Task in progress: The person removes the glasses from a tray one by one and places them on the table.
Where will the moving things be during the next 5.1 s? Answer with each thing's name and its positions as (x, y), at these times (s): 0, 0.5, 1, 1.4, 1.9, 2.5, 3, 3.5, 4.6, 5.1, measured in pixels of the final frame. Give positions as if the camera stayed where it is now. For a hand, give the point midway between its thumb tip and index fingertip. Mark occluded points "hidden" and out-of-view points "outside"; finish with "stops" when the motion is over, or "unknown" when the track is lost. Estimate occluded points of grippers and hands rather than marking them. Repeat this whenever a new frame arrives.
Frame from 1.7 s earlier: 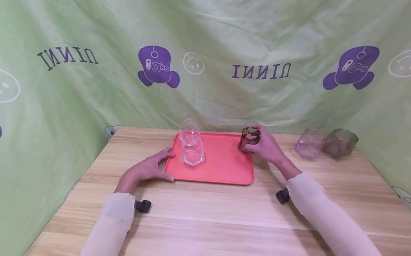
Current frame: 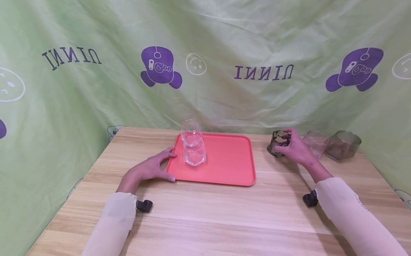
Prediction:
right hand: (281, 138) (281, 139) (281, 138) (279, 131) (266, 132) (240, 142) (219, 146) (206, 148) (195, 148) (194, 147)

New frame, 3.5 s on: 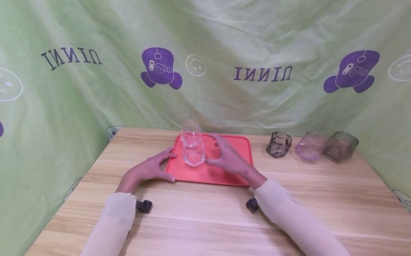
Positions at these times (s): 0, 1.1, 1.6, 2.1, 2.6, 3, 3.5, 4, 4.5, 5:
clear faceted glass: (194, 151) (194, 152) (194, 151) (195, 151) (196, 151) (199, 152) (208, 152) (222, 154) (237, 154) (252, 154)
right hand: (206, 148) (195, 148) (194, 147) (194, 148) (194, 149) (196, 148) (207, 149) (222, 151) (237, 152) (253, 152)

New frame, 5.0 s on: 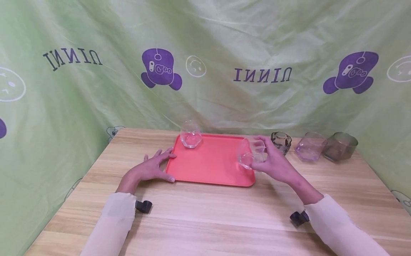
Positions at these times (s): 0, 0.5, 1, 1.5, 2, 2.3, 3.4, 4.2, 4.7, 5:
clear faceted glass: (252, 154) (272, 157) (292, 164) (312, 168) (324, 172) (333, 174) (343, 171) stops
right hand: (252, 152) (274, 155) (294, 162) (318, 166) (328, 171) (336, 172) (347, 167) (349, 169) (356, 162) (354, 155)

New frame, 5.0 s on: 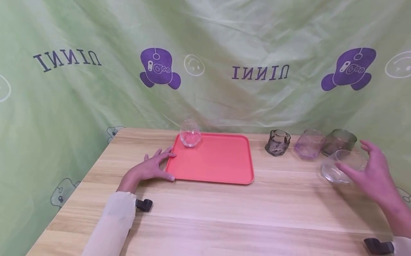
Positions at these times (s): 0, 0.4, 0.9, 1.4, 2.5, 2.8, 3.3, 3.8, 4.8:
right hand: (352, 152) (327, 145) (280, 140) (254, 136) (211, 136) (202, 134) (194, 131) (192, 129) (188, 128)

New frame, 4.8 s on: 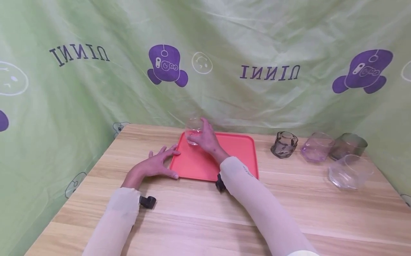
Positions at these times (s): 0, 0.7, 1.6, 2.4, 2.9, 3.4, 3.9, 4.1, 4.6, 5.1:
clear faceted glass: (195, 132) (196, 132) (202, 132) (226, 139) (249, 148) (271, 155) (290, 161) (296, 162) (305, 163) (308, 164)
right hand: (194, 127) (194, 129) (200, 127) (225, 135) (249, 145) (273, 153) (292, 157) (298, 158) (308, 159) (310, 160)

